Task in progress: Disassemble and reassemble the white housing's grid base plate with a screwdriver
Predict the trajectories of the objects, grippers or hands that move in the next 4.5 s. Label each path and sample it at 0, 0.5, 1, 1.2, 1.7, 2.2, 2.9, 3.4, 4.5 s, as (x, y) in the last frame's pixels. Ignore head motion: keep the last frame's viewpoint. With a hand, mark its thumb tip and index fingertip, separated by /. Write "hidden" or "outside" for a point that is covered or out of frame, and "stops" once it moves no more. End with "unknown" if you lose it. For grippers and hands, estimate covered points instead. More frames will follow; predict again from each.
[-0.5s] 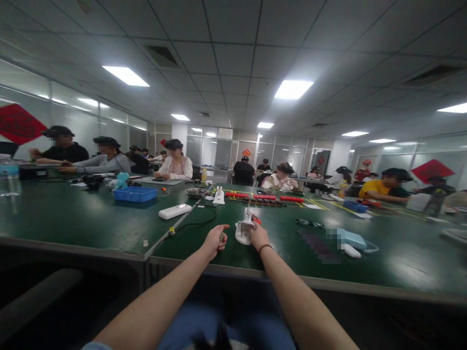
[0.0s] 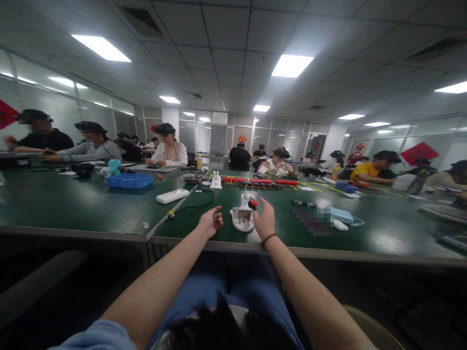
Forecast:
white housing with grid base: (243, 219) (243, 219) (243, 219) (243, 219) (243, 217) (240, 286) (236, 253) (234, 214) (235, 220)
white two-pronged joint piece: (244, 199) (244, 199) (244, 199) (244, 199) (247, 198) (228, 255) (230, 225) (227, 197) (234, 200)
small round metal disc: (216, 219) (220, 228) hidden hidden hidden hidden (268, 232) hidden hidden
left hand: (218, 207)/(223, 208) (220, 214)/(225, 214) (195, 213)/(203, 216) (203, 213)/(209, 216) (223, 230)/(228, 236) (220, 270)/(228, 294) (229, 240)/(226, 256) (230, 208)/(224, 219) (232, 210)/(232, 219)
right hand: (254, 213)/(255, 201) (219, 231)/(221, 228) (258, 205)/(260, 201) (261, 208)/(261, 209) (249, 209)/(249, 211) (239, 269)/(248, 281) (263, 236)/(259, 227) (236, 209)/(236, 204) (237, 215)/(239, 212)

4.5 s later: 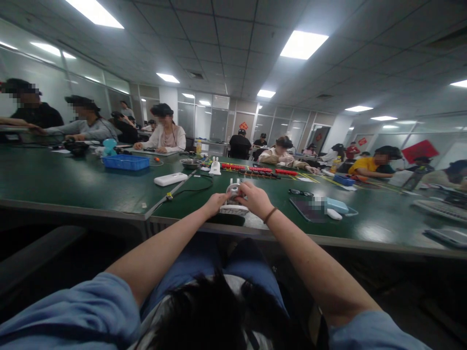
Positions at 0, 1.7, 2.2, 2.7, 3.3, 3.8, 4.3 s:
red and black screwdriver: (251, 188) (251, 188) (245, 181) (270, 175) (408, 270) (417, 290) (417, 291)
small screw: hidden hidden hidden hidden (240, 231) (243, 244) (247, 239)
left hand: (232, 193)/(231, 202) (202, 191)/(206, 192) (191, 200)/(195, 199) (201, 207)/(203, 204) (238, 233)/(236, 229) (244, 244)/(243, 237) (250, 240)/(246, 234)
right hand: (237, 198)/(238, 195) (255, 190)/(257, 190) (248, 188)/(250, 187) (289, 176)/(282, 176) (409, 249)/(403, 236) (462, 291)/(457, 260) (456, 296)/outside

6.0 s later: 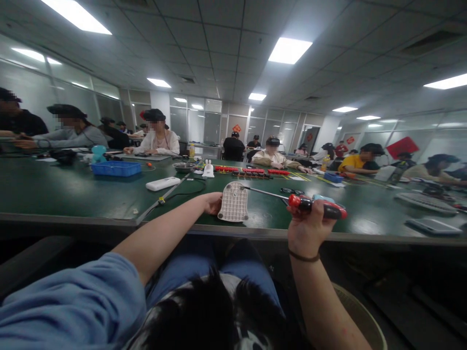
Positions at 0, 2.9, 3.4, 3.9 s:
white housing with grid base: (234, 202) (227, 241) (229, 243) (231, 232)
white two-pronged joint piece: hidden (186, 214) (186, 214) (199, 213)
left hand: (232, 198)/(236, 202) (201, 242)/(222, 217) (204, 244)/(228, 225) (220, 217)/(240, 225)

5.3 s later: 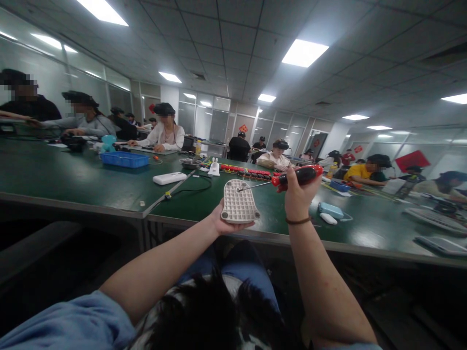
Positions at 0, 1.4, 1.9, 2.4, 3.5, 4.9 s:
white housing with grid base: (239, 202) (243, 201) (239, 204) (228, 202) (223, 199) (235, 172)
red and black screwdriver: (288, 178) (263, 195) (254, 198) (258, 203) (258, 194) hidden
white two-pronged joint piece: hidden (238, 184) (239, 187) (229, 185) (223, 179) hidden
left hand: (236, 197)/(248, 200) (240, 196)/(239, 193) (237, 200)/(237, 194) (227, 195)/(227, 190) (222, 196)/(225, 186) (235, 166)/(232, 158)
right hand: (290, 168)/(303, 171) (266, 191)/(267, 192) (258, 194)/(260, 195) (265, 196)/(267, 197) (219, 173)/(219, 177) (239, 163)/(232, 163)

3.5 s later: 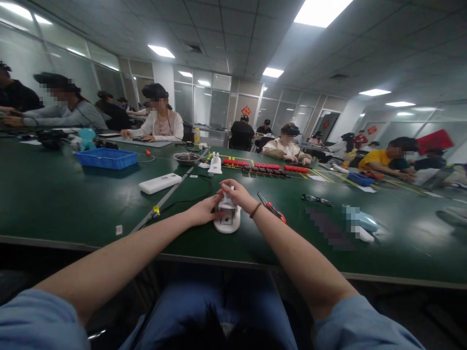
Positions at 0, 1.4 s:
white housing with grid base: (227, 216) (242, 178)
left hand: (225, 213)/(228, 197) (242, 170)/(237, 157)
right hand: (220, 184)/(221, 187) (246, 163)/(237, 164)

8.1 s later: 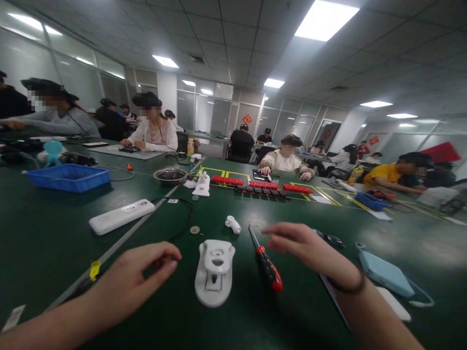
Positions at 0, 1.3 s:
white two-pronged joint piece: (233, 225) (221, 235)
left hand: (167, 268)/(171, 260) (206, 323)/(219, 315)
right hand: (270, 241)/(262, 237) (218, 248)/(214, 233)

